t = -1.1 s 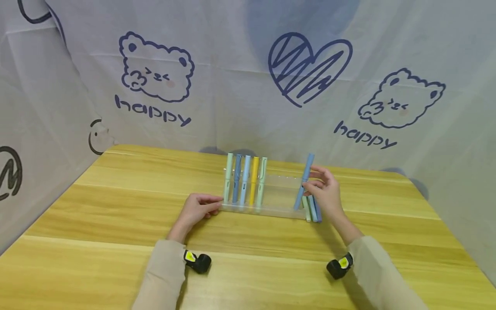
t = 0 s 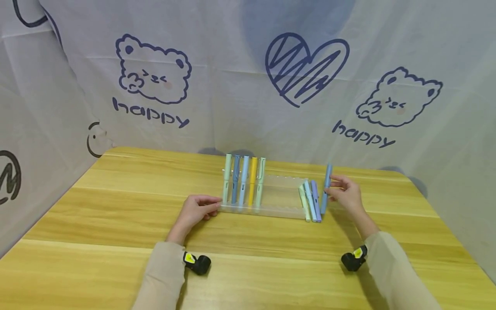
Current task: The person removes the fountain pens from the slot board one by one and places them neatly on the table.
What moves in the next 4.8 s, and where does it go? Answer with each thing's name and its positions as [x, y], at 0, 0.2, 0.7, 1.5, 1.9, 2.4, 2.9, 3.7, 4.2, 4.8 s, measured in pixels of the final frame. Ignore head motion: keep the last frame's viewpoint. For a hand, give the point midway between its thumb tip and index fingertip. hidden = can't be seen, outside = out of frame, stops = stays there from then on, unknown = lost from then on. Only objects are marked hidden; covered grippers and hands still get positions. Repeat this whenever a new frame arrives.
dark blue fountain pen: [326, 189] [325, 195] [323, 201] stops
right hand: [321, 181] [321, 186] [318, 191] [317, 193] [319, 189] [315, 187] [304, 184] [279, 183] [268, 183] [260, 182]

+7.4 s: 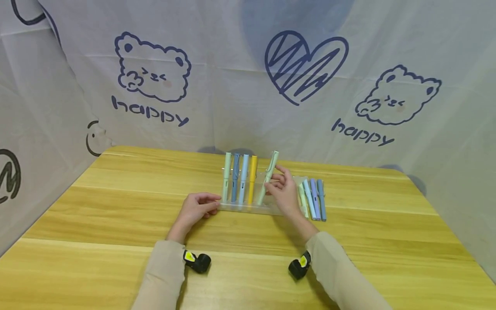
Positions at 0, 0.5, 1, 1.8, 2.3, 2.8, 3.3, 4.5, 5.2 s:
pale green fountain pen: [267, 178] [271, 181] [279, 182] [299, 186] [314, 188] [326, 187] [336, 188] [333, 196] [329, 198]
right hand: [267, 174] [272, 173] [279, 174] [295, 177] [308, 178] [318, 178] [328, 178] [325, 186] [320, 189]

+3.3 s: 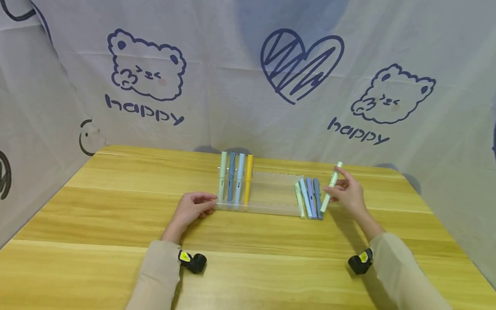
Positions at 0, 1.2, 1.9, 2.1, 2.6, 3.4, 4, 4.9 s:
pale green fountain pen: [332, 187] [327, 194] [324, 196] [323, 196] stops
right hand: [324, 177] [321, 185] [316, 188] [316, 188] [317, 187] [315, 182] [301, 181] [270, 183]

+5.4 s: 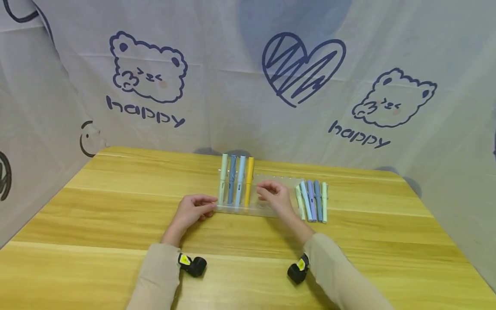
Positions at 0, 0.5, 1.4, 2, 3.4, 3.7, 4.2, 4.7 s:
yellow fountain pen: [249, 182] [249, 182] [249, 181] [250, 180] [265, 181] [272, 184] [285, 187] [298, 189]
right hand: [256, 186] [249, 187] [244, 188] [245, 186] [262, 179] [268, 182] [280, 184] [292, 186]

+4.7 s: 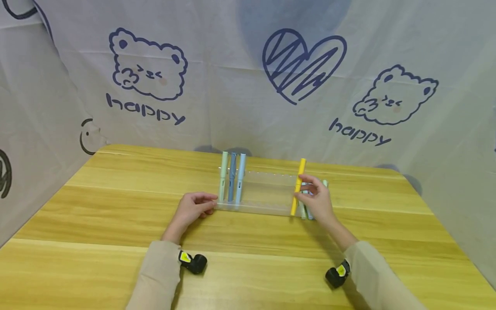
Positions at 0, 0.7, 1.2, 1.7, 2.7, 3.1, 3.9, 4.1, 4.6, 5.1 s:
yellow fountain pen: [298, 187] [320, 189] [333, 189] [333, 195] [331, 200] stops
right hand: [293, 184] [314, 187] [325, 185] [327, 190] [325, 194] [328, 190] [317, 184] [312, 184] [300, 181] [286, 181]

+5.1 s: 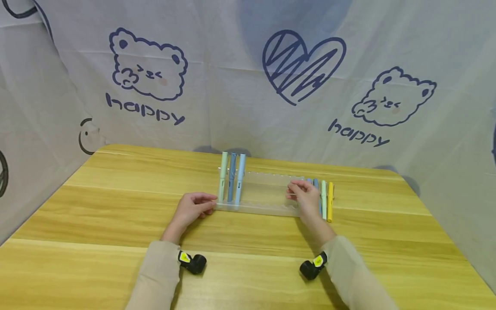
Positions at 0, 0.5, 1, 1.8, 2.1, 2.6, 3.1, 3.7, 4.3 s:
light blue fountain pen: [240, 179] [240, 179] [240, 179] [240, 179] [240, 179] [241, 179] [242, 178] [247, 177] [259, 179]
right hand: [286, 182] [270, 180] [252, 181] [236, 183] [234, 182] [236, 183] [237, 182] [242, 178] [255, 178]

